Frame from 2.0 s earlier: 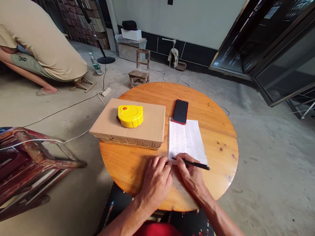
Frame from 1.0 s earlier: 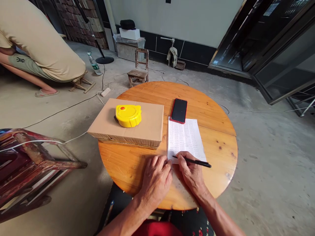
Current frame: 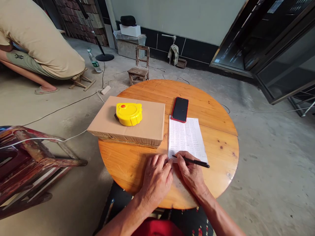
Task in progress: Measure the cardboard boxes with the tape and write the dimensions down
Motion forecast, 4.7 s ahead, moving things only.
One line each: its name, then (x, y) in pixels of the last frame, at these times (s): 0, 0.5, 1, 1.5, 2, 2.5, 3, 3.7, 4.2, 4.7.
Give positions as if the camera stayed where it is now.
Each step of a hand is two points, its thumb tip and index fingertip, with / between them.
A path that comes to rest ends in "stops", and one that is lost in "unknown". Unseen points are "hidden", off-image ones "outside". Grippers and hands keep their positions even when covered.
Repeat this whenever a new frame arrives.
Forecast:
black pen: (191, 161) (191, 161) (193, 161) (193, 161) (197, 160) (194, 161) (193, 161) (194, 161) (200, 161) (198, 159)
right hand: (179, 155)/(176, 159) (179, 155)/(176, 160) (180, 155)/(177, 160) (179, 155)/(177, 161) (184, 154)/(181, 159) (181, 155)/(179, 159) (180, 155)/(178, 159) (181, 155)/(178, 160) (186, 152)/(183, 157) (192, 152)/(187, 143)

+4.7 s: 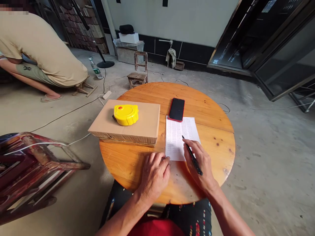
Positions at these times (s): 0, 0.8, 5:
black pen: (192, 155) (185, 145) (185, 145)
left hand: (166, 164)/(171, 161) (166, 166)/(170, 165) (96, 148)/(92, 136)
right hand: (186, 148)/(181, 141) (199, 153)/(189, 146) unknown

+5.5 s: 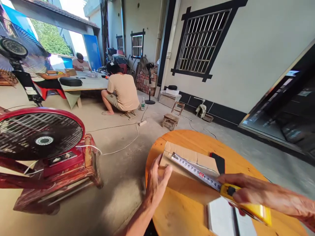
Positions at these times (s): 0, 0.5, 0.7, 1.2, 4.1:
yellow tape measure: hidden (218, 173) (221, 170) (246, 177) (241, 215)
brown cardboard box: (190, 174) (189, 169) (190, 169) (189, 169) (184, 175)
left hand: (169, 165)/(164, 154) (168, 165)/(164, 152) (167, 164)/(157, 151) (166, 162)/(159, 151) (159, 169)/(147, 150)

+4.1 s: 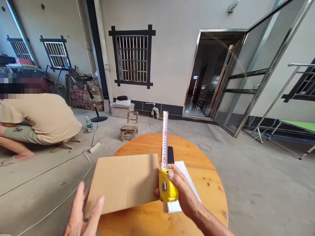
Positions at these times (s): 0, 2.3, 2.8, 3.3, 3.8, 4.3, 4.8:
yellow tape measure: (168, 186) hidden outside outside (132, 169) (138, 165) (138, 165)
brown cardboard box: (125, 184) (134, 179) (135, 178) (135, 178) (132, 180) (135, 174) (135, 174)
left hand: (101, 194)/(82, 182) (117, 197)/(109, 182) (107, 204)/(104, 192) (145, 229)/(148, 215) (114, 194)/(107, 182) (117, 186)/(104, 174) outside

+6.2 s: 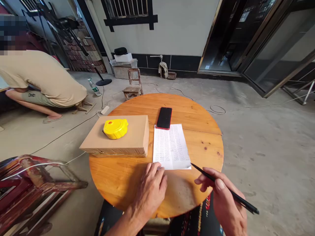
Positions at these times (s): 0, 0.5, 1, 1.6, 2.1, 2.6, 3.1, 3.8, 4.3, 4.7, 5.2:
black pen: (224, 188) (193, 176) (172, 162) (168, 163) (168, 164) (170, 163) (169, 163) (172, 162) (172, 162) (171, 162) (170, 162)
left hand: (162, 176)/(167, 173) (156, 177)/(162, 169) (156, 175)/(162, 169) (155, 175)/(161, 171) (155, 175)/(161, 169) (155, 175)/(161, 169) (155, 175)/(161, 168) (155, 175)/(161, 167) (155, 175)/(162, 169) stops
right hand: (217, 180)/(207, 170) (178, 169)/(175, 170) (164, 161)/(164, 165) stops

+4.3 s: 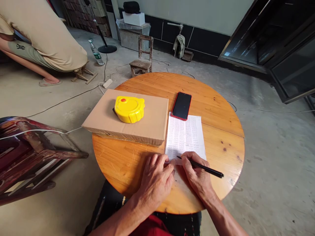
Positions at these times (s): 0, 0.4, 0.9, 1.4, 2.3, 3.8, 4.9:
black pen: (200, 166) (198, 166) (197, 166) (197, 166) (199, 166) (200, 167) (198, 149)
right hand: (184, 157)/(182, 163) (182, 157)/(180, 162) (181, 157)/(179, 162) (181, 157)/(181, 162) (183, 157)/(181, 163) (183, 157)/(182, 163) (198, 145)/(190, 135)

